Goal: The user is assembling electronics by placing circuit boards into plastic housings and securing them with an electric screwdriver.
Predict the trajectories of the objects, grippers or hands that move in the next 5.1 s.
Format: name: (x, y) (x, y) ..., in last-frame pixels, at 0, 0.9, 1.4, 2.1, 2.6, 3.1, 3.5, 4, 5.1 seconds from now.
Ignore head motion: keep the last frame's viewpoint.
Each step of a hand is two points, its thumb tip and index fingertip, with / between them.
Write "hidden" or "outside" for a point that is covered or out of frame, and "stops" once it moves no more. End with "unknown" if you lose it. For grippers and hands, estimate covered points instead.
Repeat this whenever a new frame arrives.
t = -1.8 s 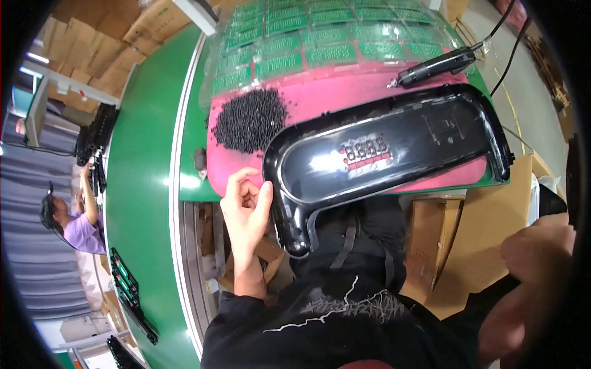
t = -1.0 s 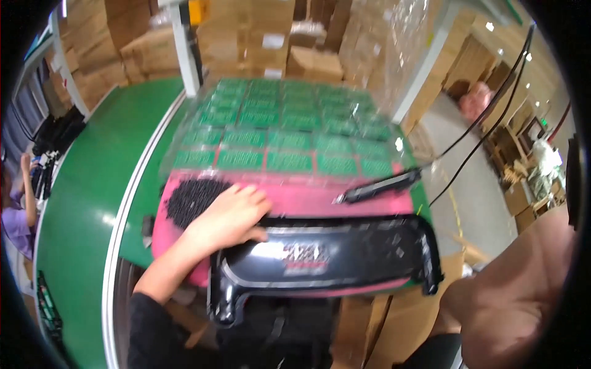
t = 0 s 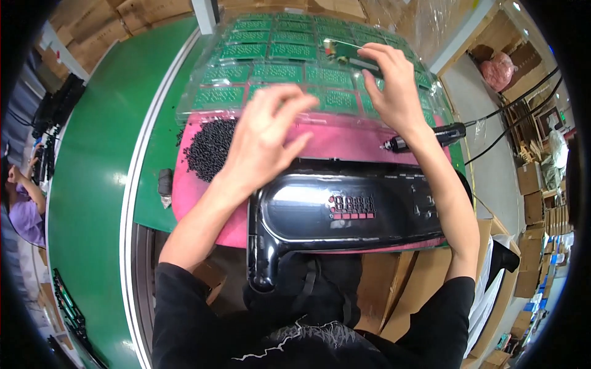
green circuit board: (353, 55) (356, 221) (348, 203) stops
black electric screwdriver: (427, 138) (427, 138) (427, 138) (427, 138) (427, 137) (440, 119) (425, 191) (421, 211) (425, 213)
left hand: (307, 138)/(313, 103) (312, 229)/(324, 193) (312, 221)/(316, 186) (313, 222)/(322, 185) (329, 218)/(329, 175) (326, 185)/(326, 169) (336, 198)/(346, 191) (329, 177)/(335, 173) (334, 193)/(336, 184)
right hand: (367, 74)/(363, 54) (385, 244)/(395, 205) (378, 221)/(382, 188) (380, 222)/(384, 190) (451, 131)/(455, 119) (475, 98)/(452, 87) (522, 203)/(496, 161) (509, 249)/(488, 193) (500, 279)/(498, 212)

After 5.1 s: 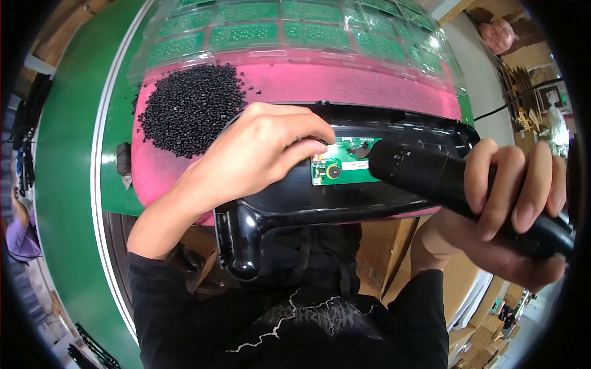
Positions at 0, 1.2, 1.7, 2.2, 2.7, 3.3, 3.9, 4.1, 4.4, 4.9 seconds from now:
black electric screwdriver: (462, 189) (466, 129) (466, 120) (447, 190) (437, 185) (433, 144) (424, 144) (425, 139) (414, 124) (433, 133)
left hand: (325, 148)/(327, 137) (319, 173)/(319, 162) (316, 172)/(324, 157) (325, 165)/(327, 148) (323, 165)/(328, 145) (313, 135)/(312, 126) (314, 140)/(308, 130) (313, 141)/(307, 130) (314, 151)/(312, 138) (314, 155)/(309, 141)
right hand: (537, 293)/(548, 202) (531, 128)/(468, 80) (532, 148)/(465, 88) (542, 297)/(551, 219) (525, 307)/(540, 213) (539, 206)/(479, 98) (528, 213)/(467, 103) (531, 197)/(460, 88) (500, 164)/(414, 73) (539, 161)/(458, 67)

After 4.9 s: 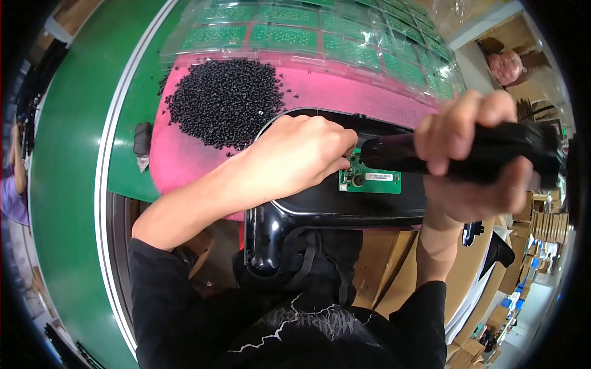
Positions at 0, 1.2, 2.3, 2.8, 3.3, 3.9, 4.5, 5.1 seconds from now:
black electric screwdriver: (462, 154) (461, 197) (449, 193) (449, 199) (466, 209) (465, 221) (478, 195) (481, 178)
left hand: (342, 162)/(338, 149) (349, 174)/(358, 159) (348, 168)/(362, 156) (345, 174)/(358, 157) (359, 176)/(382, 160) (363, 194)/(387, 161) (338, 186)/(372, 140) (351, 156)/(369, 133)
right hand: (534, 179)/(486, 109) (535, 272)/(539, 188) (495, 247)/(464, 163) (495, 260)/(464, 165) (530, 294)/(541, 210) (534, 276)/(534, 199) (529, 231)/(512, 168) (519, 202)/(490, 147)

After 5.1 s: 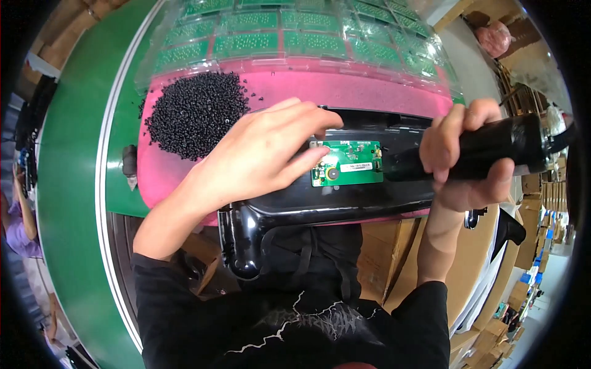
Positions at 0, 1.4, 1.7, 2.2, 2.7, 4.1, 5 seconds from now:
black plastic housing: (353, 168) (53, 163) (57, 169) (61, 228) stops
green circuit board: (346, 163) hidden (52, 193) (64, 241) stops
black electric screwdriver: (466, 151) (424, 91) stops
black plastic housing: hidden (494, 229) (499, 226) (502, 209) (505, 180) (365, 165) (350, 165)
green circuit board: hidden hidden hidden hidden hidden outside (379, 141)
left hand: (318, 149)/(333, 122) (57, 235)/(59, 203) (49, 207)/(53, 193) (110, 165)/(108, 150) (321, 215)/(342, 172) (310, 136)/(321, 105) (334, 167)/(354, 97)
right hand: (512, 170)/(466, 112) (480, 260)/(489, 254) (483, 255)/(491, 249) unknown

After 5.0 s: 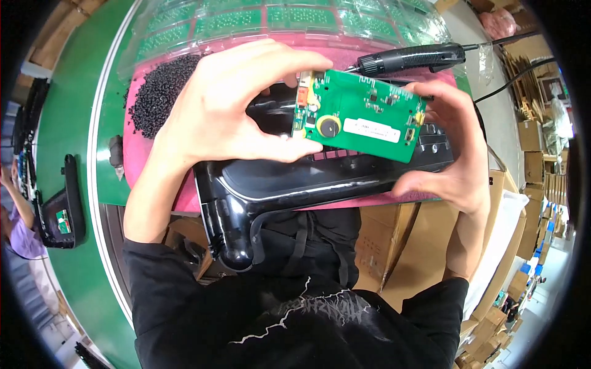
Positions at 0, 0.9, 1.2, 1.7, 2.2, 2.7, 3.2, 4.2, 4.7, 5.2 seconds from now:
black electric screwdriver: (410, 60) (410, 60) (410, 60) (410, 60) (397, 55) (404, 25) (424, 58) (456, 110) (446, 114) (434, 95)
green circuit board: (360, 114) (326, 144) (327, 144) (340, 139) stops
left hand: (306, 142)/(324, 65) (286, 159)/(288, 108) (287, 159)/(287, 108) (292, 157)/(286, 108) (211, 87)/(216, 68) (233, 56)/(235, 46) (293, 84)/(294, 65) (301, 102)/(306, 71) (307, 112)/(310, 71) (304, 113)/(304, 87)
right hand: (394, 179)/(419, 88) (366, 149)/(362, 100) (365, 147)/(360, 98) (369, 148)/(363, 96) (449, 28)/(440, 28) outside unknown

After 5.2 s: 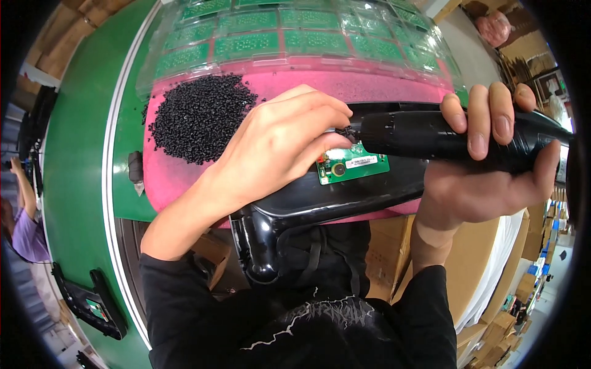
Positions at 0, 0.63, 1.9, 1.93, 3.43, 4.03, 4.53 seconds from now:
black electric screwdriver: (452, 135) (470, 135) (444, 216) (444, 217) (404, 132) (436, 164) (427, 155)
left hand: (334, 141)/(338, 119) (326, 176)/(327, 161) (338, 178)/(342, 164) (338, 177)/(343, 164) (318, 127)/(313, 115) (333, 164)/(326, 146) (322, 151)/(330, 137)
right hand: (555, 151)/(522, 92) (511, 124)/(473, 83) (516, 295)/(528, 215) (514, 297)/(528, 216) (442, 155)/(360, 91) (533, 213)/(508, 148) (536, 180)/(494, 114)

